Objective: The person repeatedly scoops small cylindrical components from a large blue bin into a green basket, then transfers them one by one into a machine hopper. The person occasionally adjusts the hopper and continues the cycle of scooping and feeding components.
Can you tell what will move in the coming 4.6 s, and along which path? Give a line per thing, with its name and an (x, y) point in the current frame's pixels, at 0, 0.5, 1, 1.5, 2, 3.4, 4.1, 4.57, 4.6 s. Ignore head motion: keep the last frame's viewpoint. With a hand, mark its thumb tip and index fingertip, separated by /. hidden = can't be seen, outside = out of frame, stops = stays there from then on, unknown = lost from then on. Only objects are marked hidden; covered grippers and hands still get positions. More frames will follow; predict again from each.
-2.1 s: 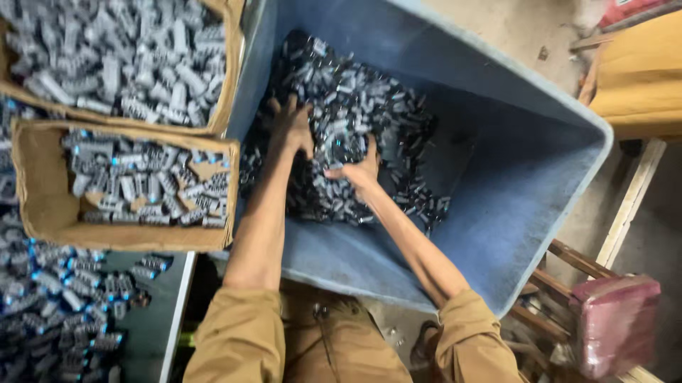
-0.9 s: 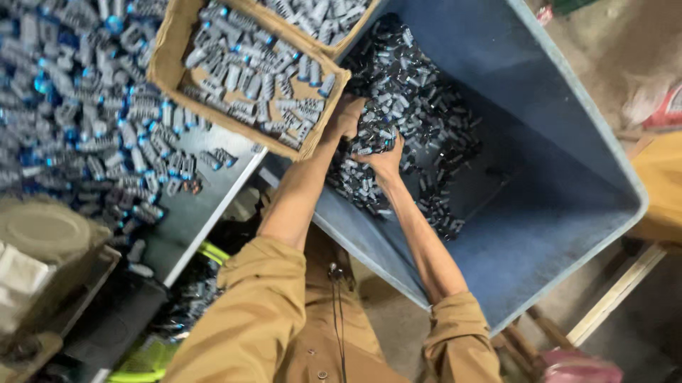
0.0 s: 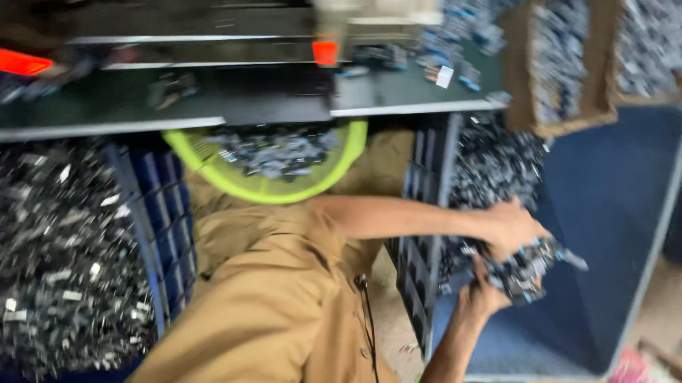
green plastic basket: (266, 144) (266, 144) (266, 144) (266, 144) (276, 149) (269, 160) (262, 156) stops
handful of gray lock cylinders with keys: (524, 268) (554, 276) (364, 195) (288, 148) (277, 151) hidden hidden hidden hidden
left hand: (496, 252)/(549, 244) (519, 257)/(597, 243) (329, 208)/(350, 199) (277, 149)/(251, 116) (235, 170)/(228, 148) (356, 179)/(370, 172) (420, 229)/(447, 226) (467, 169)/(480, 163) (469, 162)/(481, 156)
right hand: (469, 261)/(537, 260) (494, 257)/(564, 265) (346, 213)/(394, 187) (281, 166)/(324, 115) (322, 183)/(357, 168) (491, 241)/(508, 251) (464, 175)/(494, 164) (434, 235)/(459, 239) (438, 238)/(461, 246)

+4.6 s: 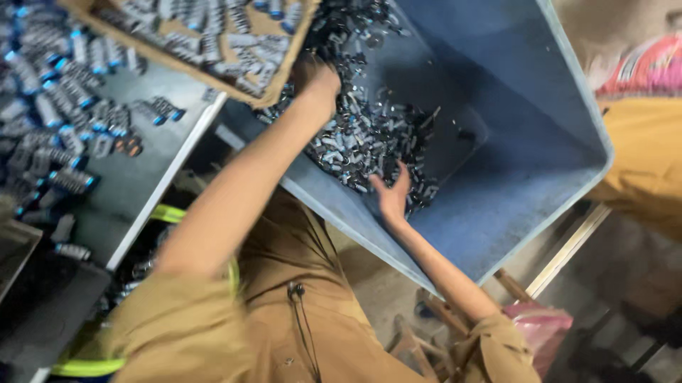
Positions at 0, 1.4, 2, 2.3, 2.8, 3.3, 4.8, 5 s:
handful of gray lock cylinders with keys: hidden (325, 107) (328, 126) (348, 143) (357, 160) (418, 135) (157, 296) (154, 305)
left hand: (322, 96)/(326, 77) (301, 68)/(291, 25) (329, 64)/(323, 5) (320, 153)/(313, 124) (328, 175)/(323, 157) (408, 138)/(409, 115) (167, 308)/(143, 292) (149, 338)/(125, 334)
right hand: (373, 173)/(400, 156) (334, 92)/(300, 104) (339, 105)/(315, 109) (365, 120)/(339, 121) (376, 136)/(350, 132) (404, 144)/(405, 133) (158, 307)/(127, 285) (180, 294)/(153, 276)

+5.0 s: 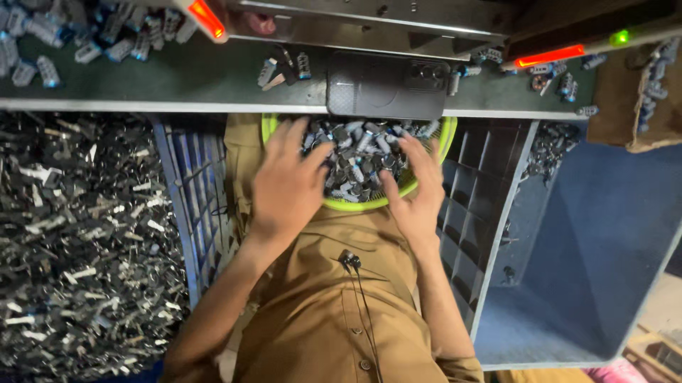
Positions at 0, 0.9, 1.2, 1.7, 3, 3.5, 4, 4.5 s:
green plastic basket: (357, 152) (338, 166) (351, 157) (357, 152) stops
gray lock cylinder with blue cap: hidden hidden hidden hidden (341, 171) (389, 149) (352, 168) (363, 167)
black-headed keys: hidden hidden hidden hidden (303, 188) (292, 201) (326, 181) (315, 182)
left hand: (316, 171)/(324, 151) (268, 190)/(252, 171) (296, 197)/(285, 173) (285, 175)/(289, 160) (318, 184)/(311, 181) (290, 182)/(302, 188) (327, 188)/(324, 183) (325, 185)/(321, 184)
right hand: (386, 171)/(404, 145) (406, 158)/(411, 140) (425, 130)/(438, 109) (345, 147)/(351, 133) (352, 163)/(372, 156) (387, 153)/(387, 138) (349, 174)/(371, 160) (363, 168)/(387, 163)

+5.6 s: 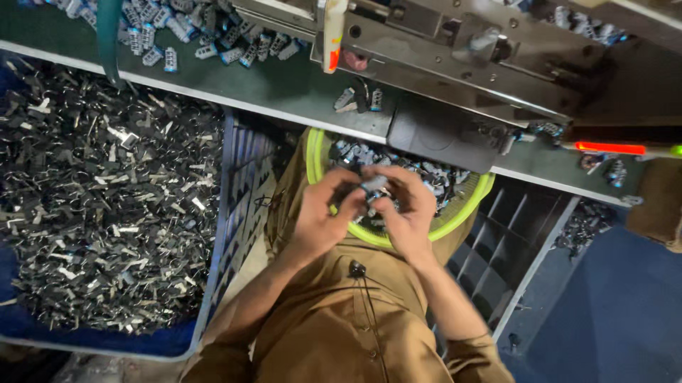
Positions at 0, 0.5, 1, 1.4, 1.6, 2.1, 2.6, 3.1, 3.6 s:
gray lock cylinder with blue cap: (374, 184) (401, 187) hidden hidden hidden hidden hidden hidden hidden
black-headed keys: (344, 194) (317, 218) (323, 200) (360, 195) hidden hidden hidden hidden hidden
gray lock cylinder with blue cap: hidden hidden hidden hidden hidden (404, 193) (403, 194) (489, 107) hidden
black-headed keys: hidden hidden hidden hidden hidden (370, 199) (379, 201) (323, 186) (322, 196)
left hand: (360, 195)/(359, 190) (340, 213)/(343, 213) (340, 197)/(337, 194) (370, 189)/(364, 181) (385, 183)/(373, 173) (381, 203)/(383, 189) (374, 207)/(382, 201) (333, 192)/(333, 179) (330, 201)/(326, 191)
right hand: (373, 198)/(384, 173) (393, 195)/(410, 184) (495, 80)/(510, 82) (490, 53)/(486, 54) (492, 92)/(481, 77) (404, 195)/(405, 186) (403, 195)/(420, 193) (493, 118)/(520, 110) (505, 93)/(499, 86)

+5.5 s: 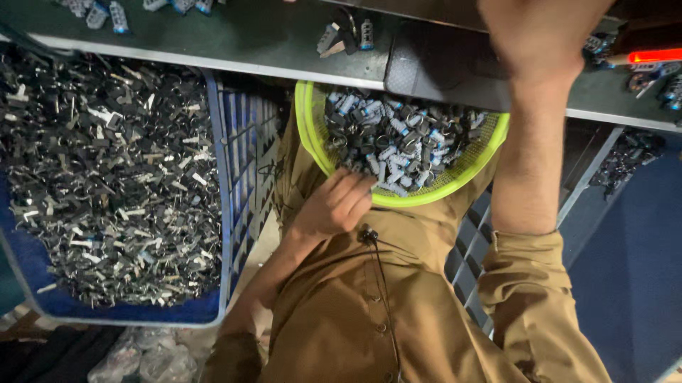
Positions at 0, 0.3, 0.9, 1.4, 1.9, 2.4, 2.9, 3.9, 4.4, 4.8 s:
gray lock cylinder with blue cap: hidden hidden hidden (391, 175) (400, 168) (513, 21) outside outside hidden hidden
black-headed keys: hidden hidden hidden (363, 170) (354, 202) (333, 184) (310, 168) hidden hidden hidden
gray lock cylinder with blue cap: hidden hidden hidden hidden hidden hidden hidden (369, 168) (507, 7) outside
left hand: (362, 199)/(363, 191) (356, 200)/(359, 194) (295, 169)/(293, 166) (377, 177)/(370, 167) (371, 194)/(369, 188) (340, 165)/(351, 171) (330, 166)/(332, 165) (341, 188)/(345, 180) (232, 175)/(283, 175) (306, 179)/(319, 165)

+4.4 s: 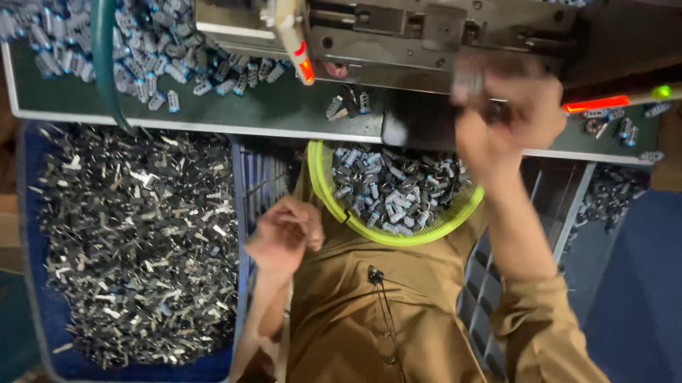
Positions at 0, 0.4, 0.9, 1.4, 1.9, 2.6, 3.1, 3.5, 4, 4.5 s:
gray lock cylinder with blue cap: (467, 81) (445, 36) hidden hidden hidden hidden hidden hidden hidden hidden
gray lock cylinder with blue cap: hidden hidden hidden (384, 205) (397, 207) (448, 21) (446, 29) hidden hidden hidden
black-headed keys: hidden hidden hidden (370, 205) (374, 207) (337, 220) hidden hidden hidden hidden
gray lock cylinder with blue cap: hidden hidden hidden hidden hidden hidden hidden (392, 205) (436, 152) (450, 24)
black-headed keys: hidden hidden hidden hidden hidden hidden hidden (364, 208) (343, 184) (349, 103)
left hand: (254, 223)/(298, 222) (318, 224)/(328, 212) (368, 173)/(363, 166) (381, 212)/(379, 195) (385, 215)/(384, 203) (348, 214)/(356, 222) (358, 213)/(356, 211) (376, 212)/(373, 203) (352, 180)/(351, 163) (373, 126)/(364, 105)
right hand: (469, 88)/(479, 82) (464, 42)/(457, 35) (421, 187)/(419, 185) (398, 209)/(397, 193) (400, 203)/(420, 196) (466, 20)/(461, 7) (378, 210)/(374, 188) (388, 207)/(403, 190) (426, 151)/(456, 142) (464, 34)/(461, 27)

